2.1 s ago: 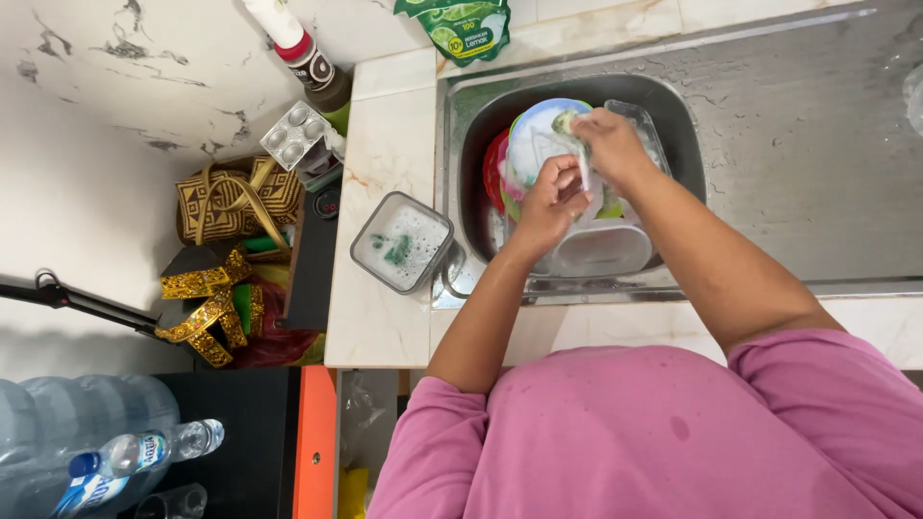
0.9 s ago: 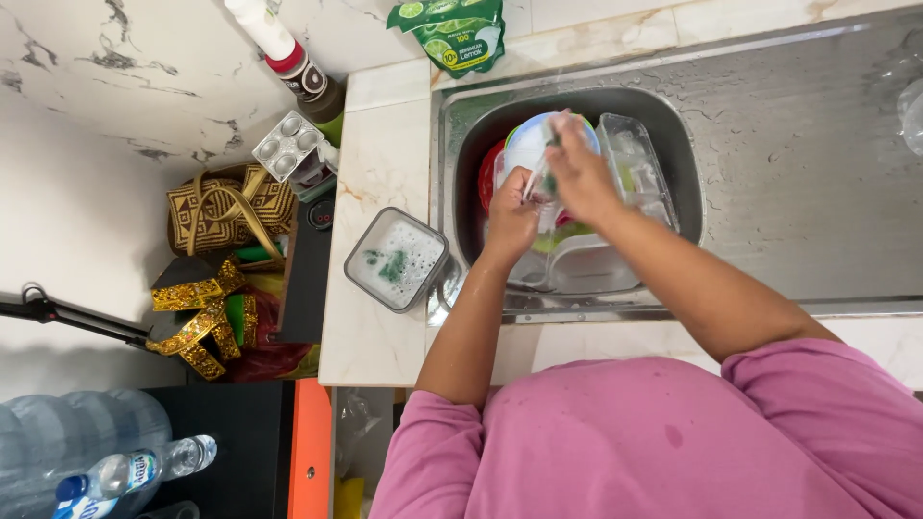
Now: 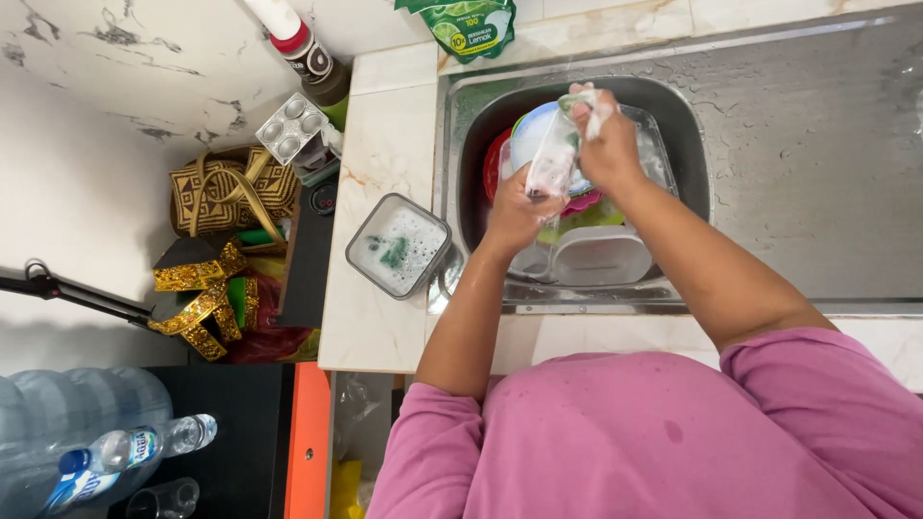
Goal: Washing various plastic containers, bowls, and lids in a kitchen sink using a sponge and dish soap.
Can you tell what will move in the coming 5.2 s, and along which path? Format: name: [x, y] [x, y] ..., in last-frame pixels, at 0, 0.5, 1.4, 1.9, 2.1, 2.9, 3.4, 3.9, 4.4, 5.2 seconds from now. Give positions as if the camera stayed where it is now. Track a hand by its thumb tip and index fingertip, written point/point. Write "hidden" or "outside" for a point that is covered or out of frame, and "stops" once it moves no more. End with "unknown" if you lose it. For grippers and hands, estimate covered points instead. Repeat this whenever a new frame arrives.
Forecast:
clear rectangular plastic lid: [555, 151] [538, 184] [547, 173] [537, 165] [527, 169] [565, 206] [546, 178] [547, 177] [533, 172] [553, 170]
soapy green sponge: [577, 105] [532, 181] [571, 113] [575, 136] [542, 187] [558, 183] [558, 159] [580, 128] [577, 120] [574, 107]
left hand: [566, 200]/[562, 172] [557, 202]/[555, 172] [512, 157]/[540, 143] [506, 152]/[532, 134] [527, 163]/[545, 148] [573, 223]/[572, 190] [562, 203]/[562, 190] [560, 180]/[562, 162] [513, 167]/[541, 148] [507, 148]/[527, 137]
right hand: [577, 107]/[578, 103] [541, 168]/[537, 137] [558, 116]/[551, 106] [572, 132]/[568, 134] [536, 161]/[537, 127] [545, 150]/[554, 153] [546, 163]/[535, 135] [576, 125]/[579, 97] [534, 171]/[536, 132] [573, 107]/[564, 109]

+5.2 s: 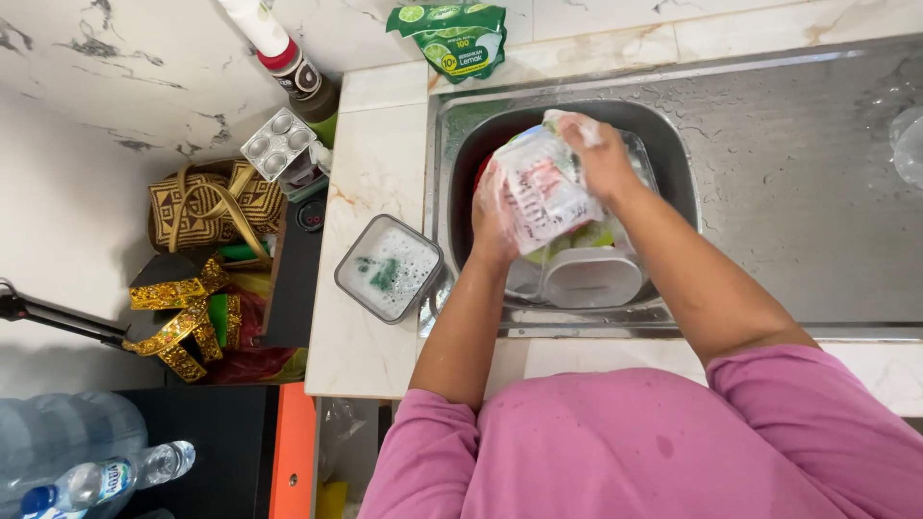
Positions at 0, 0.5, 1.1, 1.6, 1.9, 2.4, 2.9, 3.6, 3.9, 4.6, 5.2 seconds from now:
clear rectangular plastic lid: [544, 187] [545, 205] [530, 177] [533, 193] [550, 183] [547, 185] [545, 157] [570, 153] [546, 156] [533, 157] [537, 152]
soapy green sponge: [564, 127] [527, 175] [536, 180] [539, 186] [600, 132] [553, 181] [543, 168] [528, 172] [535, 191] [552, 165] [535, 210]
left hand: [499, 166]/[518, 155] [509, 171]/[545, 159] [506, 164]/[530, 150] [512, 173]/[538, 160] [484, 164]/[508, 155] [526, 188]/[526, 167] [500, 168]/[505, 147] [497, 165]/[530, 153] [486, 167]/[507, 146] [495, 172]/[496, 147] [514, 170]/[504, 155]
right hand: [564, 127]/[554, 129] [520, 147]/[519, 131] [537, 183]/[545, 140] [527, 187]/[539, 135] [570, 125]/[567, 137] [543, 177]/[567, 142] [547, 192]/[545, 173] [527, 188]/[522, 170] [560, 224]/[550, 208] [566, 200]/[544, 179] [534, 219]/[531, 193]

